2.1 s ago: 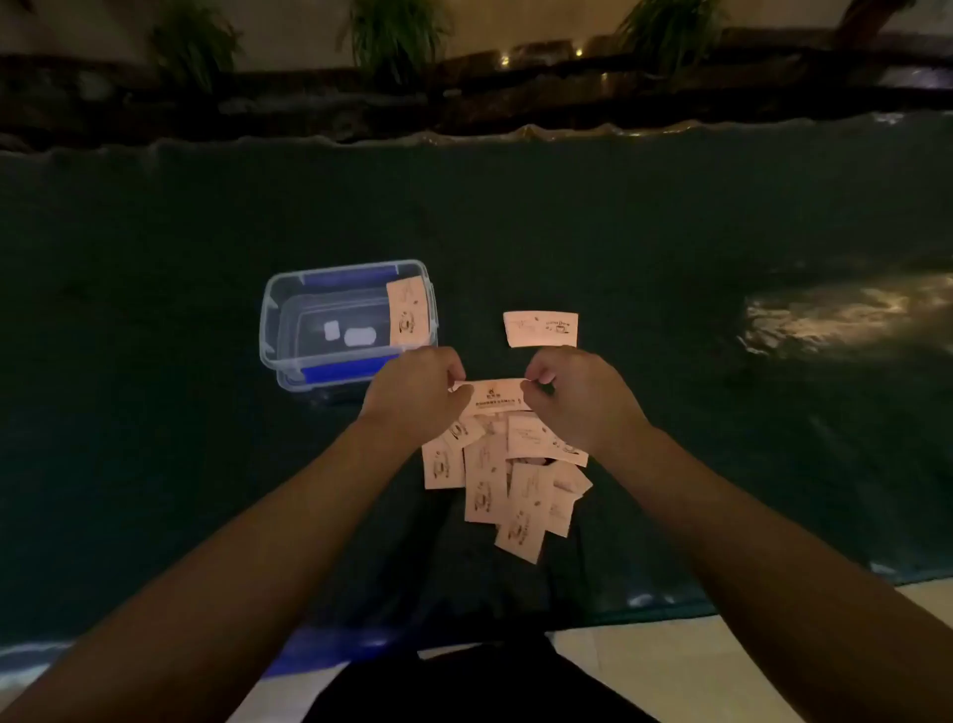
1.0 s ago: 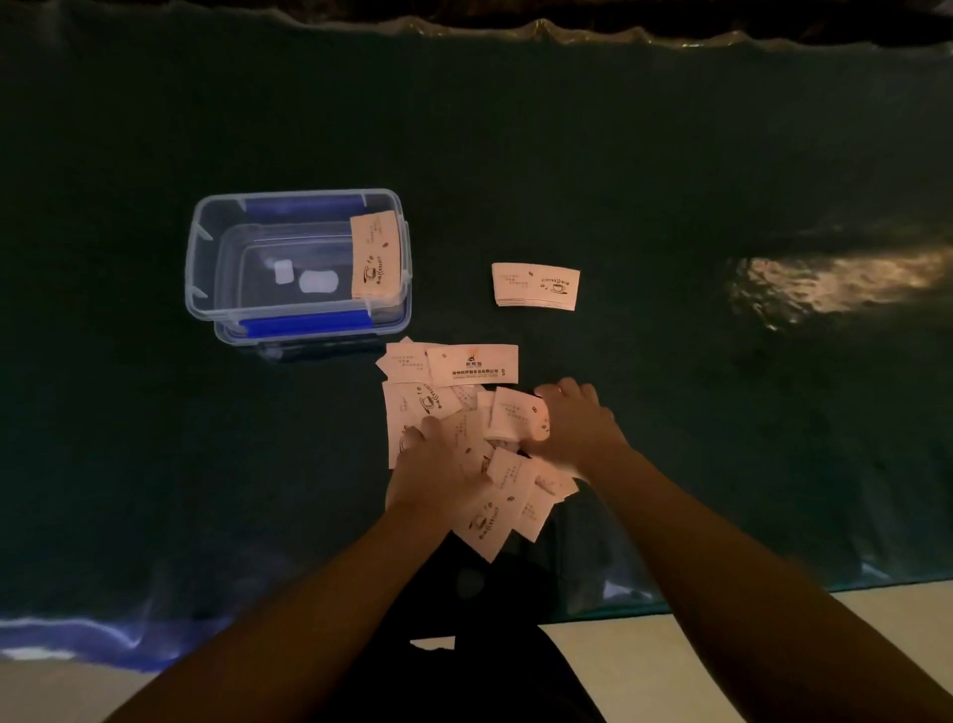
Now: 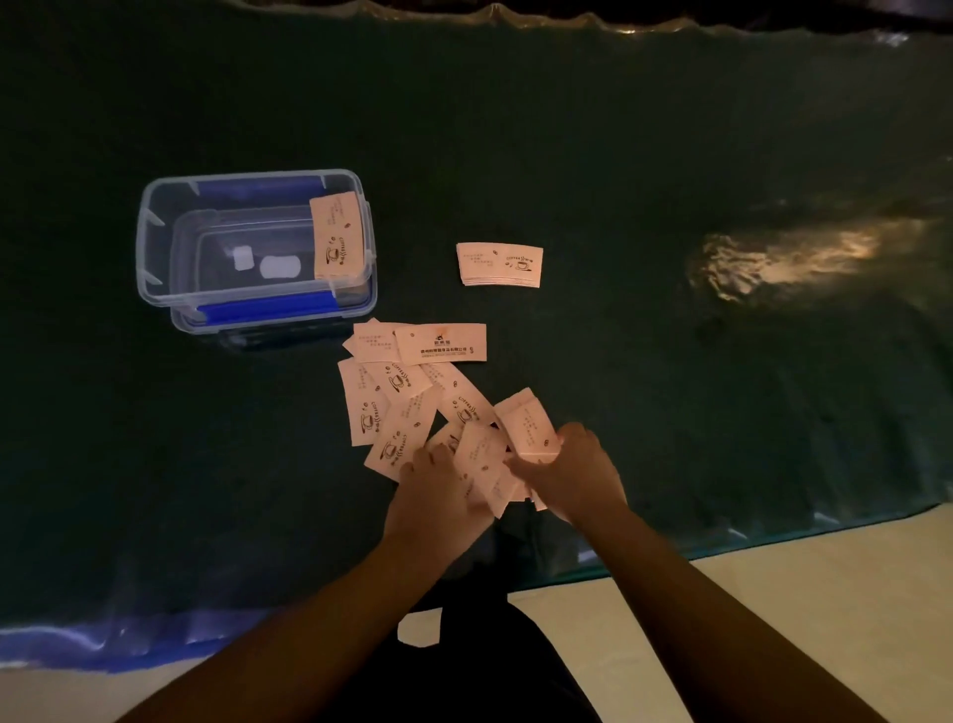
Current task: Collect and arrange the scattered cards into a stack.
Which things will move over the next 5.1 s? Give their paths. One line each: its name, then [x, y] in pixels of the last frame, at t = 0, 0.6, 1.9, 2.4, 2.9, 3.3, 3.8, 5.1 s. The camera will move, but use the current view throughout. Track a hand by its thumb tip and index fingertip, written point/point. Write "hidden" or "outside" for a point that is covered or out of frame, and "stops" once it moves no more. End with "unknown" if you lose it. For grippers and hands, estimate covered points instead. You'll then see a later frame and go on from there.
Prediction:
bunch of pink printed cards: [499, 444] [508, 448] [512, 439] [456, 401] [451, 398] [448, 392] [460, 403] [427, 398]
left hand: [495, 496]/[451, 447] [477, 507]/[491, 444] [518, 454]/[517, 437] [397, 432]/[386, 420] [433, 427]/[449, 438] [407, 375]/[416, 313] [422, 372]/[417, 325] [391, 412]/[350, 387]
right hand: [504, 464]/[549, 441] [503, 468]/[548, 447] [512, 447]/[523, 433] [458, 402]/[463, 400] [432, 412]/[491, 387] [453, 434]/[492, 390] [478, 440]/[490, 387] [425, 398]/[479, 375]

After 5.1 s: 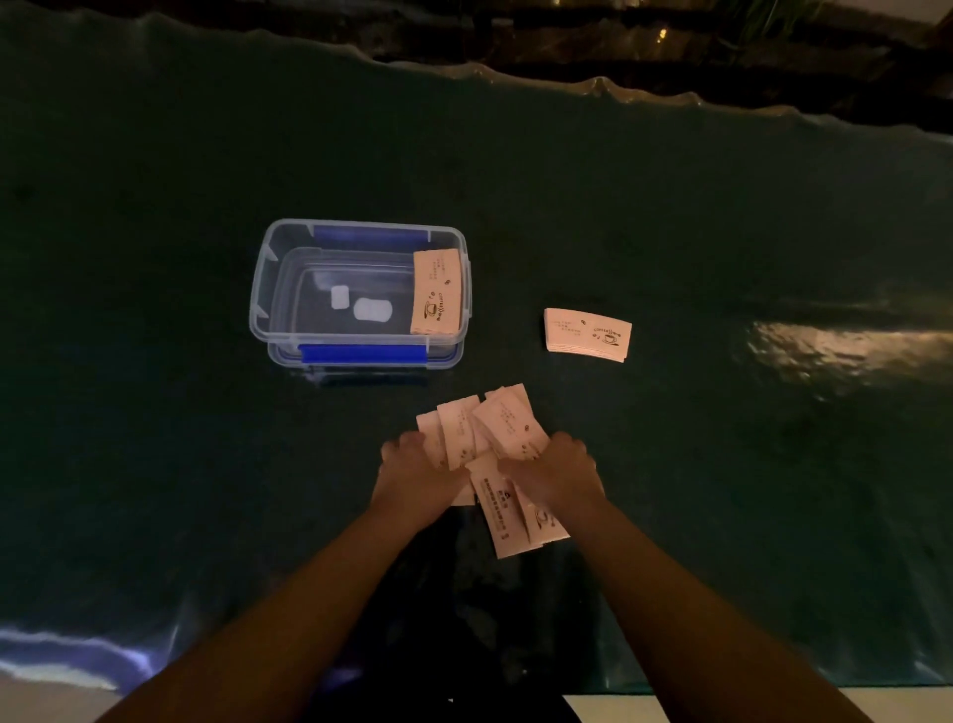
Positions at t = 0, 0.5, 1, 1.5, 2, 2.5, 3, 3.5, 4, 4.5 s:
bunch of pink printed cards: [499, 462] [503, 468] [490, 475] [491, 454] [500, 454] [542, 422] [571, 414] [598, 333] [588, 325] [591, 325]
left hand: [463, 474]/[423, 438] [495, 470]/[464, 453] [492, 445]/[481, 443] [492, 450]/[488, 440] [489, 456]/[490, 435] [536, 437]/[524, 401] [549, 420]/[542, 381] [580, 320]/[566, 325] [575, 309]/[558, 320] [579, 319]/[560, 318]
right hand: [498, 463]/[550, 444] [482, 462]/[523, 457] [474, 476]/[490, 470] [531, 463]/[552, 466] [546, 461]/[565, 445] [575, 444]/[583, 430] [591, 424]/[609, 392] [638, 322]/[639, 314] [626, 307]/[624, 312] [614, 320]/[617, 329]

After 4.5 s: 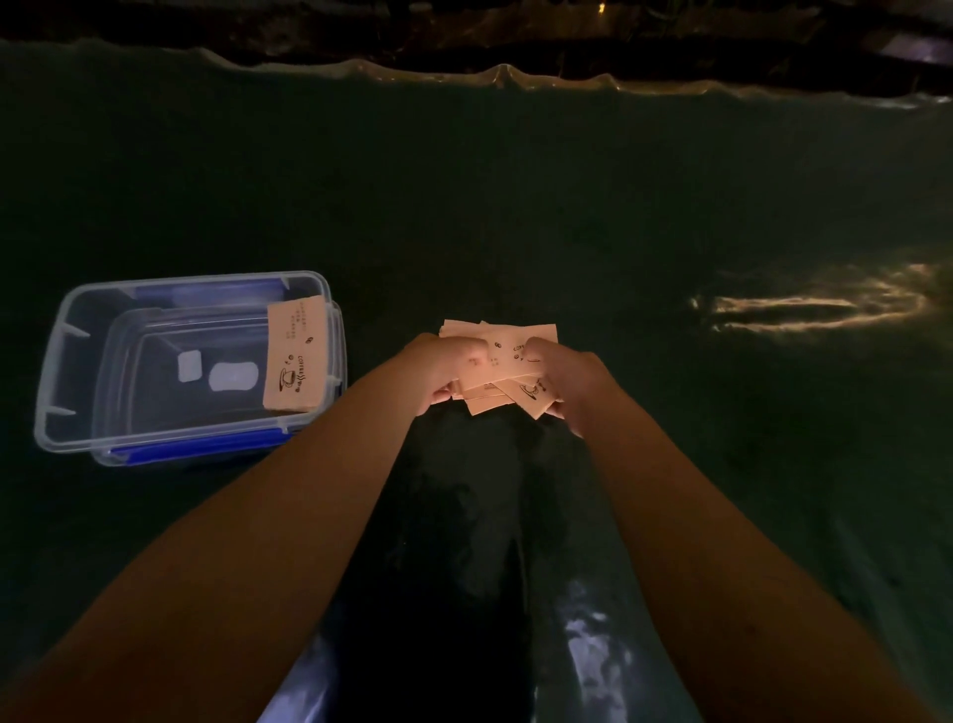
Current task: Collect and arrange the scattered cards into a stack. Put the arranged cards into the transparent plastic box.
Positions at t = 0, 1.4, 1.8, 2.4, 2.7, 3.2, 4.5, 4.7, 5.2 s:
bunch of pink printed cards: [499, 362] [481, 417] [483, 425] [484, 411] [484, 409] [468, 414] [457, 462] stops
left hand: [482, 359]/[465, 356] [469, 457]/[434, 378] [451, 396]/[433, 375] [453, 378]/[441, 365] [454, 383]/[442, 375] [438, 379]/[437, 370] [434, 426]/[450, 397] [419, 420]/[455, 395] [410, 417]/[452, 428]
right hand: [523, 356]/[532, 362] [493, 463]/[535, 384] [518, 413]/[533, 394] [523, 388]/[540, 367] [465, 448]/[530, 348] [477, 454]/[482, 382] [477, 429]/[454, 418] [482, 424]/[454, 413] [492, 408]/[431, 426]

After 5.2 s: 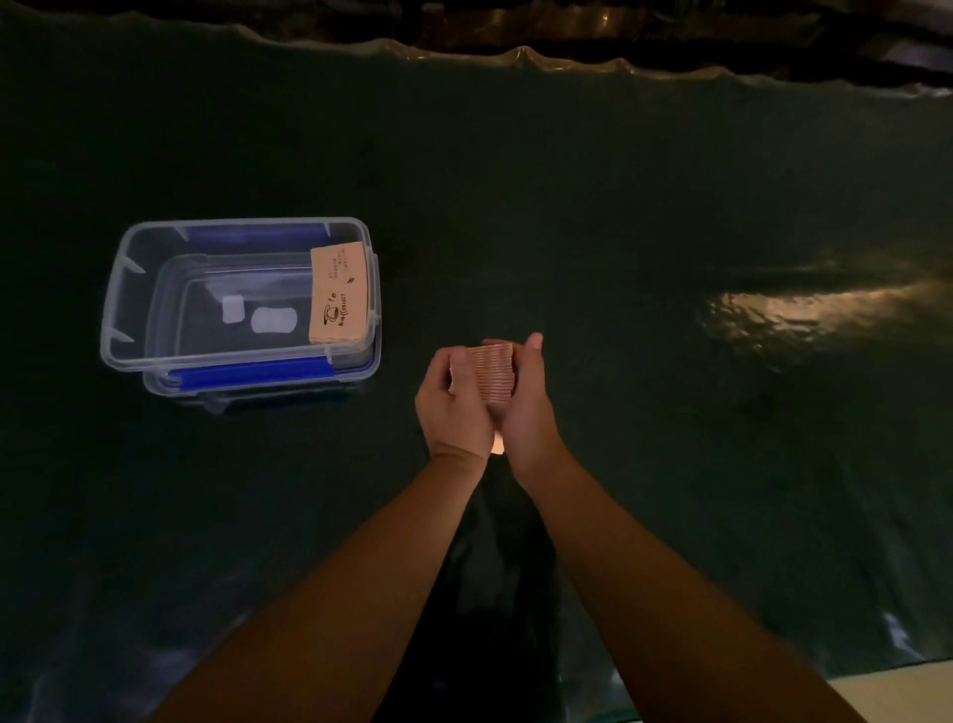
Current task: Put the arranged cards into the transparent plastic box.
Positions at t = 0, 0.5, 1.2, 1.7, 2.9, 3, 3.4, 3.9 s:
bunch of pink printed cards: [488, 385] [435, 375] [197, 289] [232, 283] [266, 292] [269, 294] [276, 303] [215, 285]
left hand: [452, 341]/[485, 362] [335, 322]/[379, 321] [197, 276]/[227, 273] [231, 261]/[248, 270] [266, 275]/[278, 301] [269, 286]/[276, 306] [272, 287]/[283, 308] [219, 254]/[217, 258]
right hand: [526, 337]/[466, 361] [417, 442]/[447, 349] [186, 297]/[215, 293] [234, 286]/[248, 281] [264, 323]/[274, 297] [268, 324]/[275, 300] [290, 329]/[289, 310] [231, 262]/[231, 245]

